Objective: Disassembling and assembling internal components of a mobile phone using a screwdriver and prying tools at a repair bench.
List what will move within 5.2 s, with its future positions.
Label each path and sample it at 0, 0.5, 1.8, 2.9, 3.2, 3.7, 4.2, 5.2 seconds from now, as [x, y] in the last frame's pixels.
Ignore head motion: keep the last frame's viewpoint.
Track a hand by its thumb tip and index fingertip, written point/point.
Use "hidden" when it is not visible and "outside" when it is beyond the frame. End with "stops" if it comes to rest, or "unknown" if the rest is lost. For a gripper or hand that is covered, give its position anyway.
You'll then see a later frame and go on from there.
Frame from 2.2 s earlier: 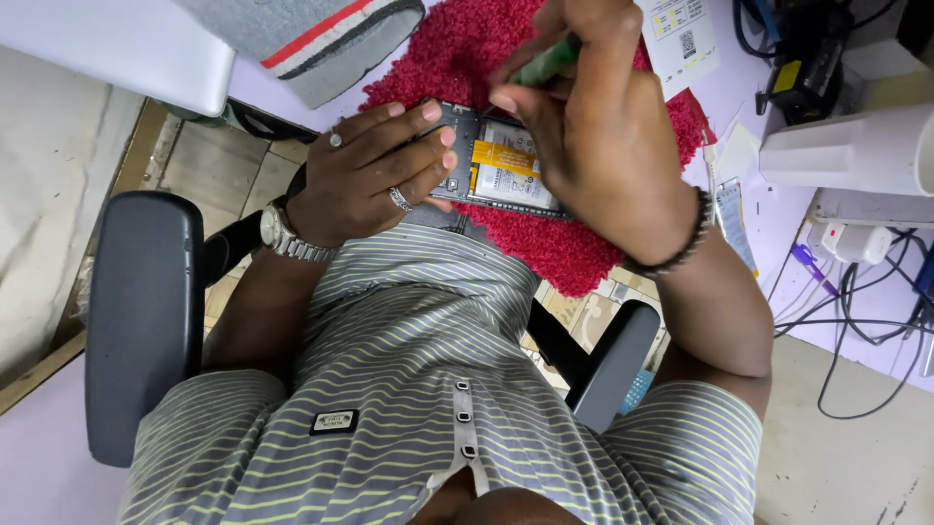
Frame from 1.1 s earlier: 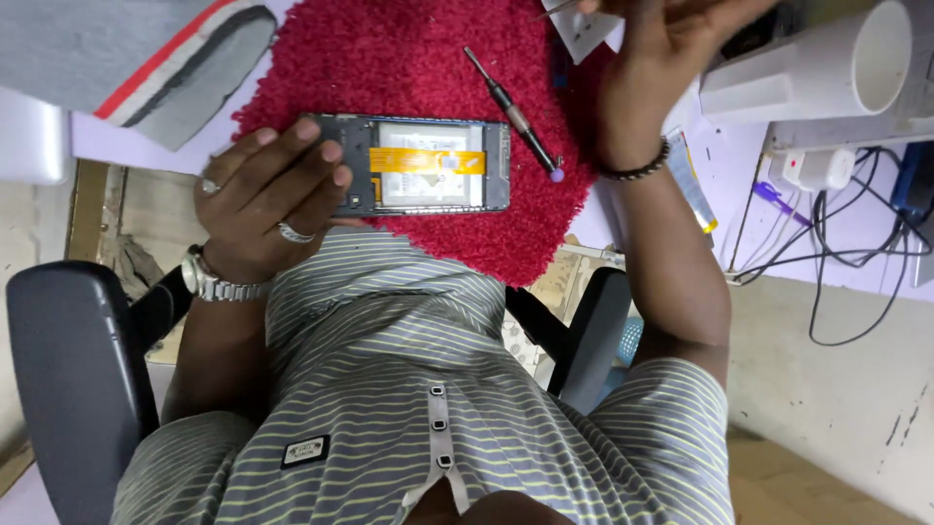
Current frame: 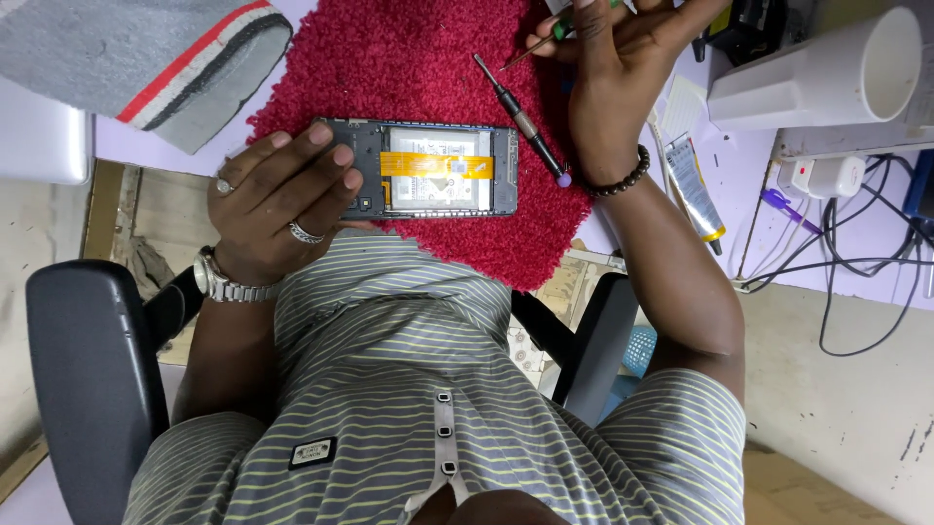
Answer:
opened smartphone with orange ribbon cable: [414, 169] [413, 169] [388, 173] [389, 179] [389, 182] [383, 176] stops
green-handled screwdriver: [575, 20] [624, 19] [427, 67] [389, 114] [374, 130] [371, 110] [381, 101] [382, 113]
left hand: [342, 185]/[358, 179] [379, 223]/[357, 179] [360, 191]/[353, 175] [374, 216]/[349, 176] [344, 183]/[352, 175] [373, 204]/[349, 176] [366, 192]/[351, 178] [378, 220]/[352, 174]
right hand: outside outside [389, 74]/outside [338, 151]/[376, 82] [314, 161]/[379, 106] [341, 145]/[362, 81] [358, 127]/[356, 75] [340, 149]/[373, 76]

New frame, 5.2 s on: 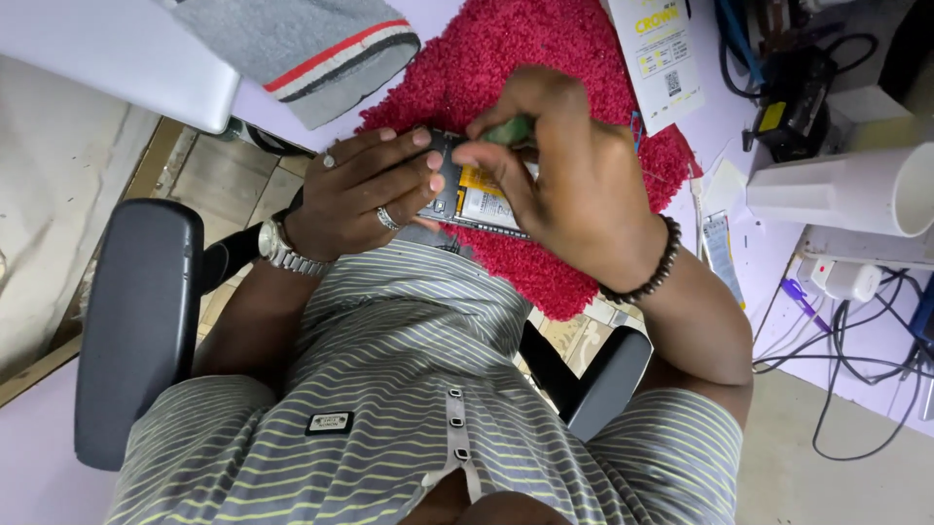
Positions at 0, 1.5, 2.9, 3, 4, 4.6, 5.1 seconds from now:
opened smartphone with orange ribbon cable: [470, 187] [447, 223] [469, 286] [469, 288] [495, 219] [498, 212] [498, 209]
green-handled screwdriver: [505, 133] [476, 340] hidden hidden [700, 115] [674, 153] [670, 155]
left hand: [450, 225]/[442, 179] [429, 227]/[421, 158] [481, 262]/[488, 199] [480, 263]/[487, 199] [511, 184]/[514, 161] [517, 181]/[522, 171] [510, 173]/[513, 171]
right hand: [459, 154]/[510, 102] [464, 298]/[474, 293] unknown

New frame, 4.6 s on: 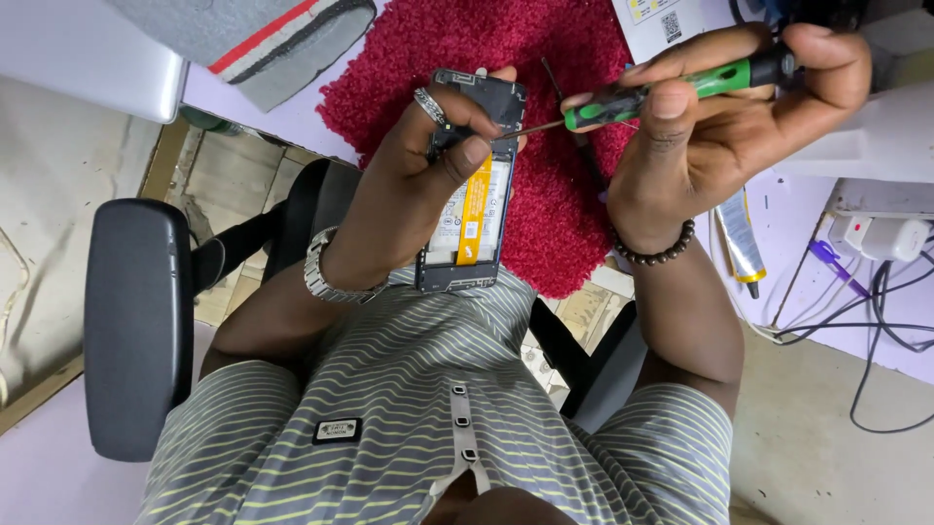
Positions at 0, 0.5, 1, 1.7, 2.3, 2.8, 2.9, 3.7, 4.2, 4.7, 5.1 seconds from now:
opened smartphone with orange ribbon cable: [471, 182] [473, 180] [478, 182] [472, 180] [469, 182] [471, 183] [470, 182] [469, 187] [470, 189] [462, 193] [408, 237]
green-handled screwdriver: [657, 98] [651, 100] [650, 136] [654, 99] [624, 103] [622, 101] [622, 104] [636, 104] [646, 87] [638, 114] [691, 161]
left hand: [486, 146]/[495, 136] [482, 139]/[488, 137] [499, 153]/[503, 93] [489, 153]/[465, 80] [488, 153]/[470, 87] [491, 153]/[477, 80] [490, 154]/[477, 83] [490, 160]/[476, 88] [493, 159]/[478, 90] [490, 159]/[460, 87] [404, 224]/[397, 120]
right hand: [673, 82]/[784, 43] [661, 90]/[781, 49] [655, 135]/[779, 127] [657, 88]/[769, 84] [586, 125]/[667, 102] [610, 114]/[660, 85] [560, 126]/[625, 103] [558, 110]/[668, 97] [614, 93]/[684, 68] [558, 109]/[687, 76] [643, 169]/[687, 154]

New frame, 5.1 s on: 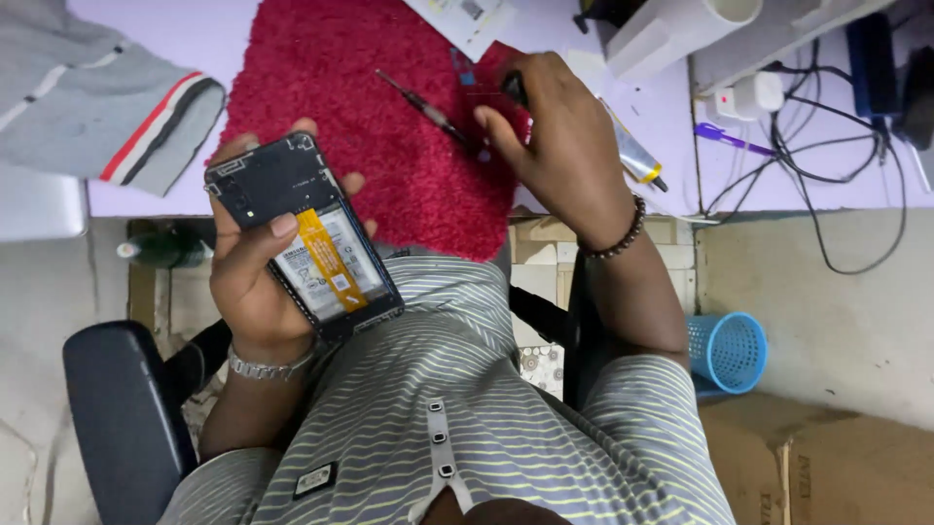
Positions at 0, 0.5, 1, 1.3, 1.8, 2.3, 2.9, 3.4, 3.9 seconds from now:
opened smartphone with orange ribbon cable: [305, 236] [247, 283] [268, 258] [316, 220] [358, 180] [355, 175] [353, 173] [355, 175] [362, 179]
green-handled screwdriver: [515, 88] [540, 81] [550, 66] [443, 40] [472, 22] [462, 35] [457, 36] [459, 34] [467, 29]
dark precision screwdriver with purple cap: [433, 117] [496, 58] [529, 29] outside stops
left hand: [295, 226]/[251, 145] [188, 274]/[161, 197] [194, 254]/[195, 180] [267, 194]/[279, 129] [342, 132]/[322, 85] [348, 156]/[327, 89] [345, 153]/[325, 89] [347, 155]/[320, 86] [356, 153]/[312, 79]
right hand: [483, 110]/[511, 85] [518, 81]/[520, 79] [538, 64]/[553, 62] [457, 47]/[432, 42] [470, 29]/outside [456, 44]/[508, 10] [454, 42]/[503, 5] [455, 39]/[501, 6] [463, 33]/outside

